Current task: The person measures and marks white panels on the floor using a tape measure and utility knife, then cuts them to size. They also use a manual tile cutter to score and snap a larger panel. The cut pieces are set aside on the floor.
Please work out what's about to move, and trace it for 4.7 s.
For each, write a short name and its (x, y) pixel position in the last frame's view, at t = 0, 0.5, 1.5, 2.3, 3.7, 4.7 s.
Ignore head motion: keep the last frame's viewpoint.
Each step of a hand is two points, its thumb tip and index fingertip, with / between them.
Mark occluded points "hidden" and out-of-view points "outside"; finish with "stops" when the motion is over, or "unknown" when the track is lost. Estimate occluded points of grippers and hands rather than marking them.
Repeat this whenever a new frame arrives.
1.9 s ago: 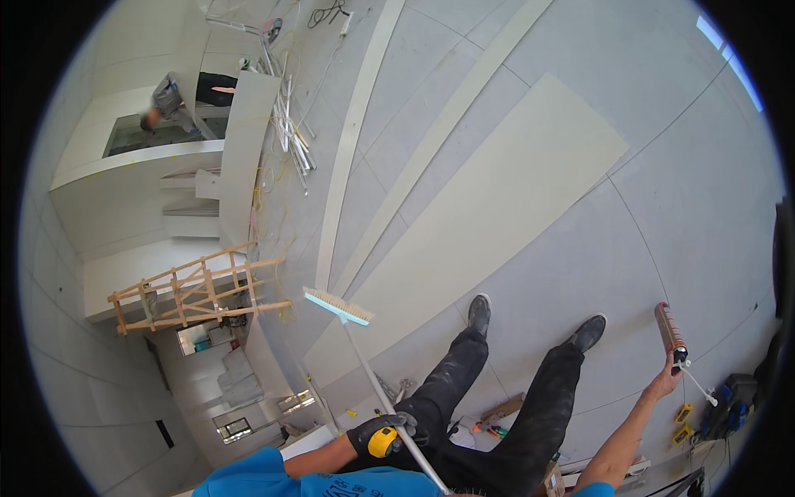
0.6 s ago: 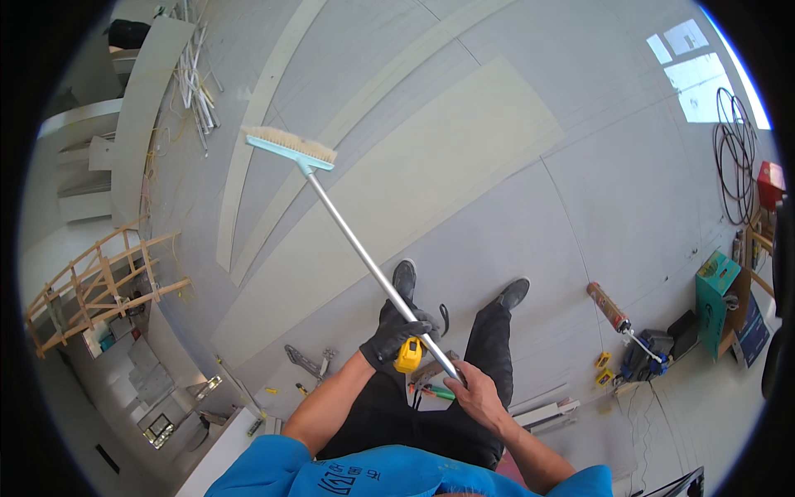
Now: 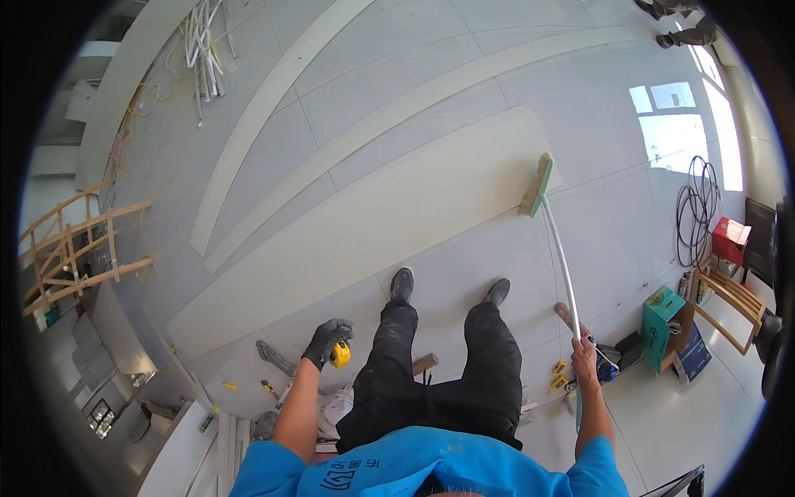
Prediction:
broom with light blue head: (563, 263) (599, 282) (691, 342) (705, 335) hidden hidden
yellow tape measure: (339, 354) (346, 366) (587, 154) (707, 218) (722, 308) (669, 297)
left hand: (348, 330)/(350, 326) (356, 337)/(357, 336) (603, 154)/(597, 152) (706, 213)/(704, 214) (733, 285)/(727, 272) (493, 419)/(470, 409)
right hand: (574, 338)/(572, 344) (584, 318)/(581, 325) (680, 352)/(677, 353) (704, 351)/(701, 345) (736, 301)/(719, 282) (641, 262)/(620, 252)

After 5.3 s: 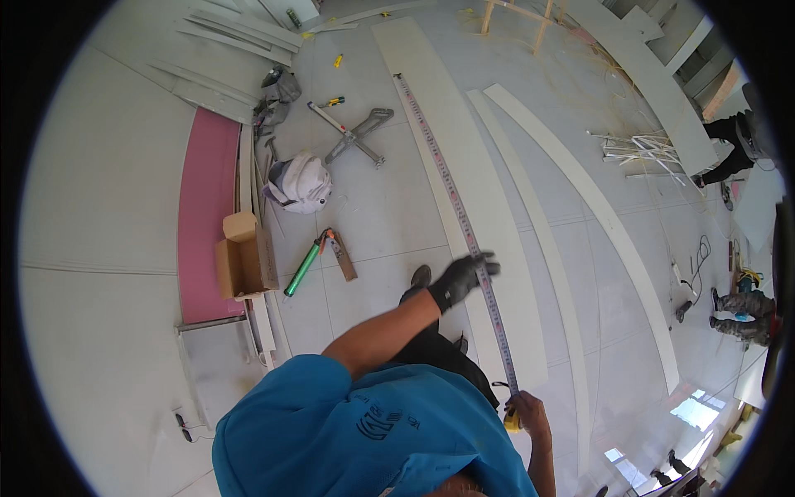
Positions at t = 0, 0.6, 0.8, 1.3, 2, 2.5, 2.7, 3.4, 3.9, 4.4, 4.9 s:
yellow tape measure: (513, 419) (486, 312) (462, 207) (481, 214) (466, 175) (494, 251) (504, 296) (526, 385) (527, 400) (530, 394) (536, 390)
left hand: (478, 250)/(487, 251) (450, 138)/(456, 143) (462, 158)/(469, 166) (447, 120)/(453, 135) (374, 222)/(374, 231) (420, 232)/(421, 235) (418, 290)/(418, 291) (407, 260)/(402, 261) (452, 265)/(449, 262) (485, 283)/(484, 280) (510, 336)/(524, 337)
right hand: (515, 400)/(510, 406) (486, 335)/(482, 341) (469, 195)/(461, 200) (485, 203)/(478, 208) (468, 161)/(466, 168) (491, 231)/(491, 235) (502, 272)/(499, 274) (529, 373)/(527, 375) (532, 391)/(530, 395) (534, 385)/(534, 390) (534, 381)/(537, 385)

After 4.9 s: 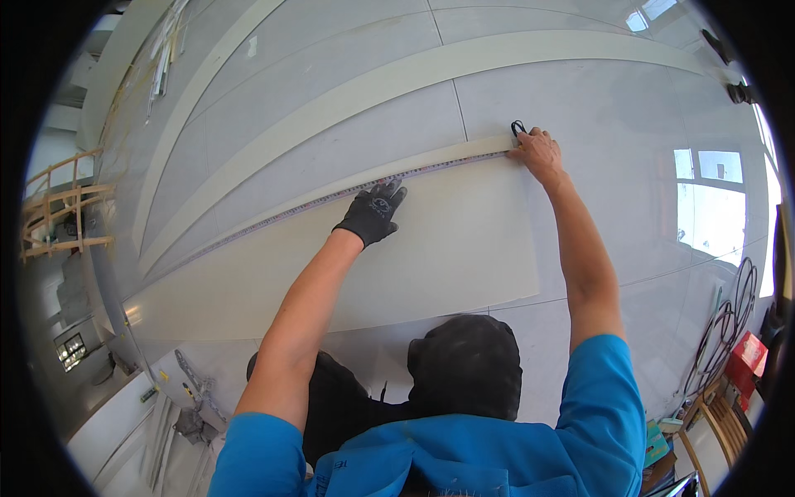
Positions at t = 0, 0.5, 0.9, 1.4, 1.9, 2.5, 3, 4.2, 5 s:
yellow-green pencil: hidden hidden hidden hidden hidden hidden (518, 375) (474, 133) (468, 141)
left hand: (393, 227)/(401, 191) (378, 226)/(382, 197) (291, 261)/(283, 256) (291, 264)/(278, 253) (314, 259)/(299, 247) (309, 261)/(294, 251) (303, 261)/(290, 252) (423, 190)/(445, 169) (419, 195)/(444, 168)
right hand: (512, 156)/(523, 148) (500, 165)/(510, 130) (436, 382)/(438, 322) (438, 436)/(449, 422) (378, 372)/(386, 365) (391, 327)/(397, 300) (516, 392)/(519, 388) (480, 141)/(472, 133) (464, 147)/(465, 150)

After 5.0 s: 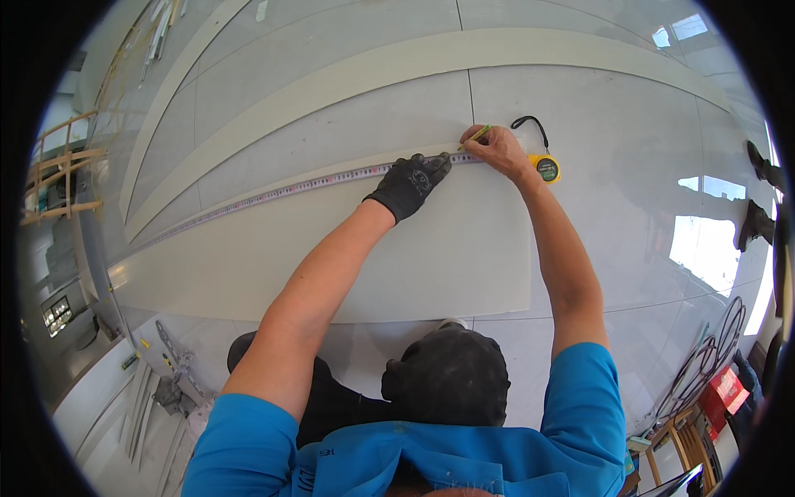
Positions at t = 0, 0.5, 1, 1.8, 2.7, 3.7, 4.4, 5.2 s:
yellow tape measure: (545, 169) (545, 169) (545, 169) (552, 260) (411, 351) (374, 354) (423, 328) (490, 300)
left hand: (415, 188)/(445, 162) (416, 187)/(447, 161) (417, 187)/(446, 164) (265, 241)/(283, 243) (192, 260)/(194, 259) (193, 292)/(195, 288) (258, 284)/(269, 282) (307, 274)/(306, 275)
right hand: (470, 143)/(471, 147) (470, 142)/(471, 145) (473, 137)/(469, 137) (565, 221)/(564, 209) (546, 269)/(536, 265) (524, 258)/(517, 259) (516, 274)/(517, 271) (474, 288)/(487, 285)

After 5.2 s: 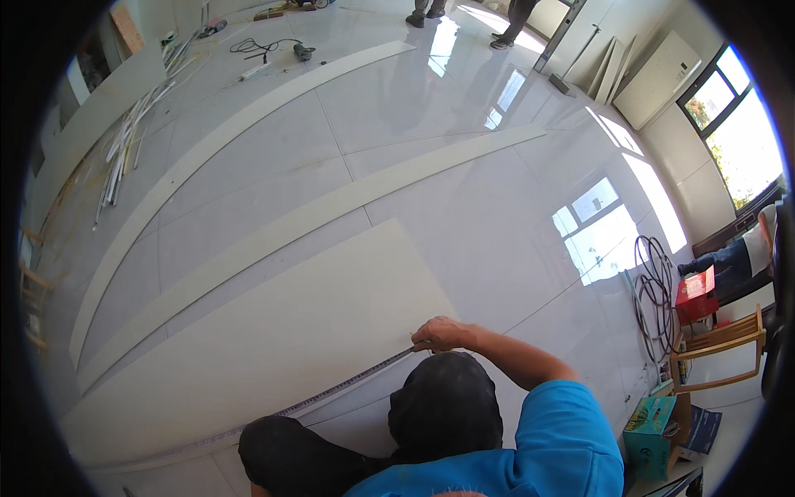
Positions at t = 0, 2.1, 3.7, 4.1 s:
yellow-green pencil: hidden (410, 321) (428, 325) (423, 325)
left hand: (273, 420)/(272, 423) (416, 376)/(421, 355) (420, 375)/(422, 361) (425, 380)/(417, 363)
right hand: (417, 350)/(426, 345) (417, 326)/(412, 315) (419, 334)/(414, 328) (429, 332)/(418, 323)

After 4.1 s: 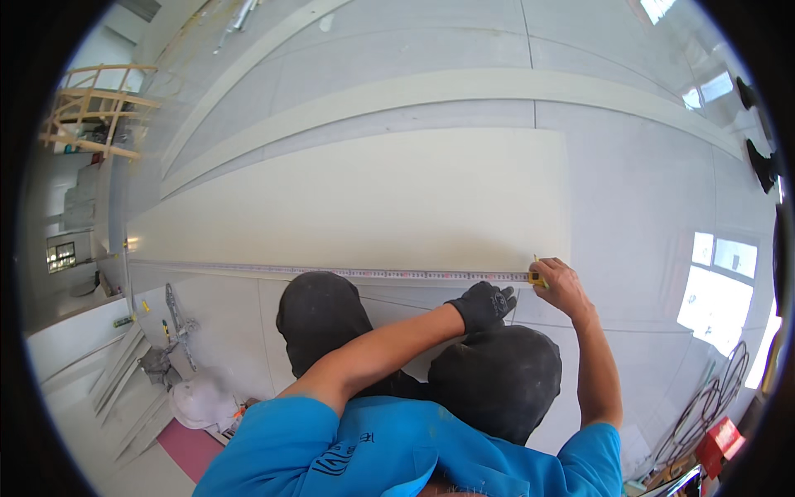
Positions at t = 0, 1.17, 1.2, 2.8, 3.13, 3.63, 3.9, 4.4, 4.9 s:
yellow tape measure: (538, 277) (263, 268) (256, 268) (299, 228) (320, 279) (360, 360) (383, 399) outside (160, 434)
yellow-green pencil: (539, 271) (421, 223) (419, 225) (540, 247) (460, 269) (508, 334) hidden hidden hidden
left hand: (503, 324)/(508, 300) (244, 268)/(249, 259) (239, 267)/(244, 258) (285, 193)/(303, 203) (406, 332)/(404, 323) (396, 372)/(388, 377) (393, 391)/(388, 394) (225, 465)/(240, 471) (148, 412)/(156, 417)
right hand: (540, 281)/(536, 266) (410, 237)/(406, 219) (412, 239)/(406, 221) (525, 241)/(522, 235) (462, 298)/(455, 286) (500, 371)/(505, 353) (515, 360)/(520, 360) (388, 342)/(395, 336) (191, 296)/(200, 285)

